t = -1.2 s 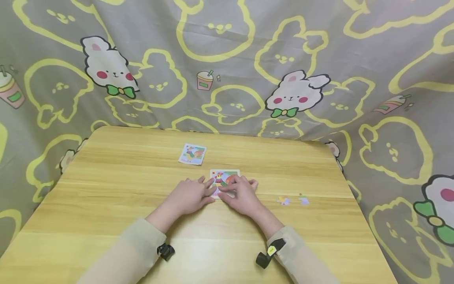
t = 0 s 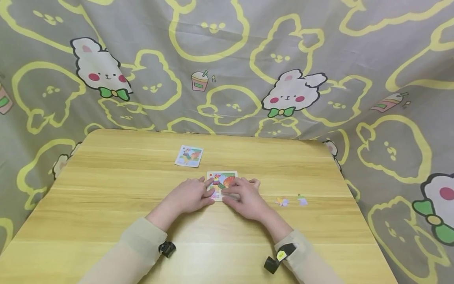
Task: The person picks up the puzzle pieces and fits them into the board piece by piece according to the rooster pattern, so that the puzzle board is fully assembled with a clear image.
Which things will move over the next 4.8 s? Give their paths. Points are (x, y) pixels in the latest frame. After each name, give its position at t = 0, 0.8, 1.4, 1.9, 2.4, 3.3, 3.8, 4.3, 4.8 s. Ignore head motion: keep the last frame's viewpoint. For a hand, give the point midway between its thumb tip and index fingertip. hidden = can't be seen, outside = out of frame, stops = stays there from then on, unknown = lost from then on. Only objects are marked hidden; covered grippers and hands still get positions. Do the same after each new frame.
orange and blue puzzle piece: (282, 202) (283, 202) (283, 202) (283, 202) (279, 201) (256, 194) (243, 193) (229, 193) (222, 193)
right hand: (222, 197) (267, 195) (284, 204) (284, 205) (281, 201) (257, 195) (242, 195) (229, 195) (222, 195)

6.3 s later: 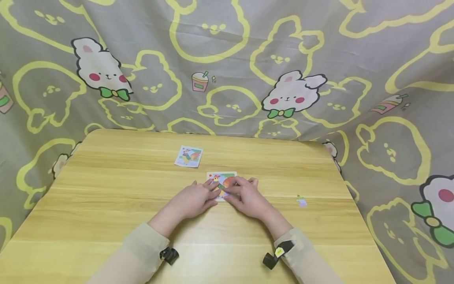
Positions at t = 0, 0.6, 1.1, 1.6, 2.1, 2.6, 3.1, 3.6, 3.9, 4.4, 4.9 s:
right hand: (223, 195) (224, 196) (225, 196) (231, 196) (256, 198) (289, 196) (303, 198) (302, 201) (303, 202) (300, 203) (304, 198)

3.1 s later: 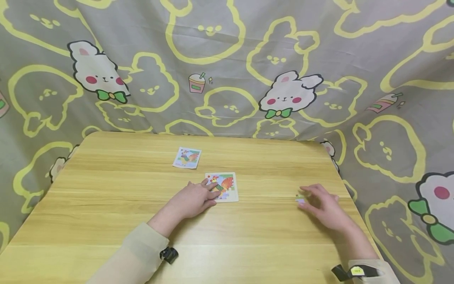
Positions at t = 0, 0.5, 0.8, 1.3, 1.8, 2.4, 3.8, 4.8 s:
green and blue puzzle piece: (300, 200) (300, 200) (301, 200) (300, 200) (303, 199) (294, 195) (233, 195) (231, 196)
right hand: (301, 198) (301, 201) (302, 202) (299, 202) (302, 198) (294, 194) (230, 195) (228, 194)

